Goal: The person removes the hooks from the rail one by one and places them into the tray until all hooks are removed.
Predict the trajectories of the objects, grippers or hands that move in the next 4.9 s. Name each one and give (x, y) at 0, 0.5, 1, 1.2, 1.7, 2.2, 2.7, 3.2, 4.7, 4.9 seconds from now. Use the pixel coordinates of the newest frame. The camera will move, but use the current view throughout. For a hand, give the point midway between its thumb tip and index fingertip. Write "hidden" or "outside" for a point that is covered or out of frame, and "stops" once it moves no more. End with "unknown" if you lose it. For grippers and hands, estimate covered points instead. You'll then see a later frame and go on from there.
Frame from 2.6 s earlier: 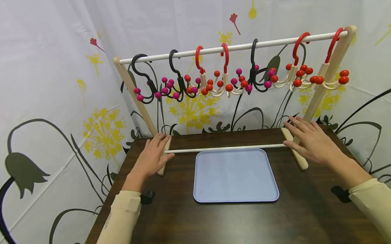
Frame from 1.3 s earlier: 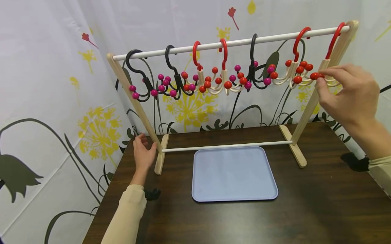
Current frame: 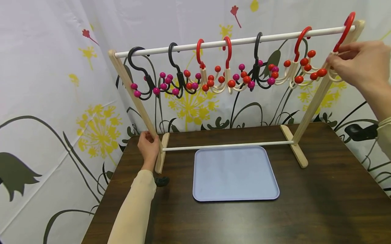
red and cream multi-prong hook: (331, 60) (339, 49) (350, 81) (324, 113) (272, 157) (257, 157) (256, 153) stops
right hand: (325, 55) (331, 44) (337, 79) (315, 113) (264, 156) (249, 154) (247, 151) (253, 152) (288, 63) (287, 65)

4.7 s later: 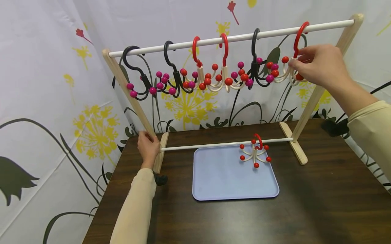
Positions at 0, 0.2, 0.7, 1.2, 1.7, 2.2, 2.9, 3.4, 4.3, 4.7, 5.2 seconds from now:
red and cream multi-prong hook: (293, 63) (295, 63) (300, 61) (311, 50) (311, 87) (283, 142) (268, 172) (261, 169) (260, 166) stops
right hand: (285, 60) (285, 62) (291, 59) (301, 50) (298, 87) (273, 140) (258, 168) (252, 166) (252, 163) (252, 164) (260, 153)

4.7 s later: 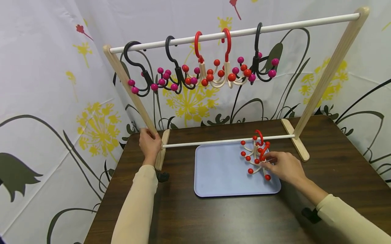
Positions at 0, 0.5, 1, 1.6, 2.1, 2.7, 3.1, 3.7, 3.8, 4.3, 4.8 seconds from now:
black hook with magenta balls: (256, 61) (256, 61) (256, 61) (253, 60) (255, 57) (273, 46) (296, 60) (272, 157) (271, 167) (264, 175) (257, 180)
right hand: (254, 161) (262, 150) (263, 75) (246, 57) (246, 57) (262, 46) (282, 60) (260, 155) (258, 165) (253, 174) (246, 179)

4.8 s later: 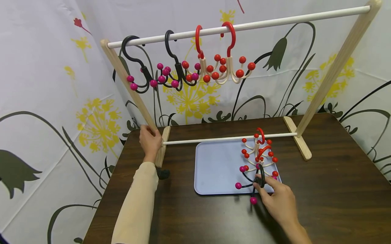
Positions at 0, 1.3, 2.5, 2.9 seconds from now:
right hand: (247, 179) (249, 173) (250, 87) (231, 58)

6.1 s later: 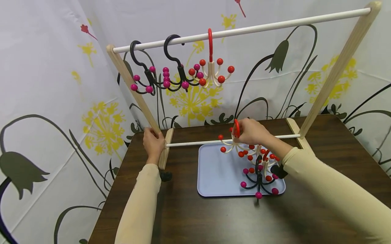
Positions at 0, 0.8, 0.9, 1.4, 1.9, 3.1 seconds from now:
red and cream multi-prong hook: (236, 138) (236, 144) (236, 144) (235, 146) stops
right hand: (226, 137) (228, 142) (228, 142) (228, 145) (229, 144) (201, 65)

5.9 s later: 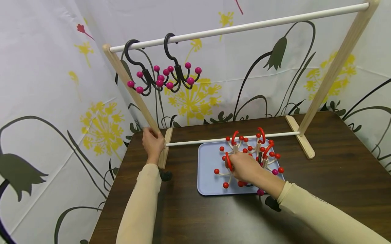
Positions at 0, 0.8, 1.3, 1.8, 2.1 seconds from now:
right hand: (224, 169) (226, 167) (222, 146) (184, 74) (172, 65)

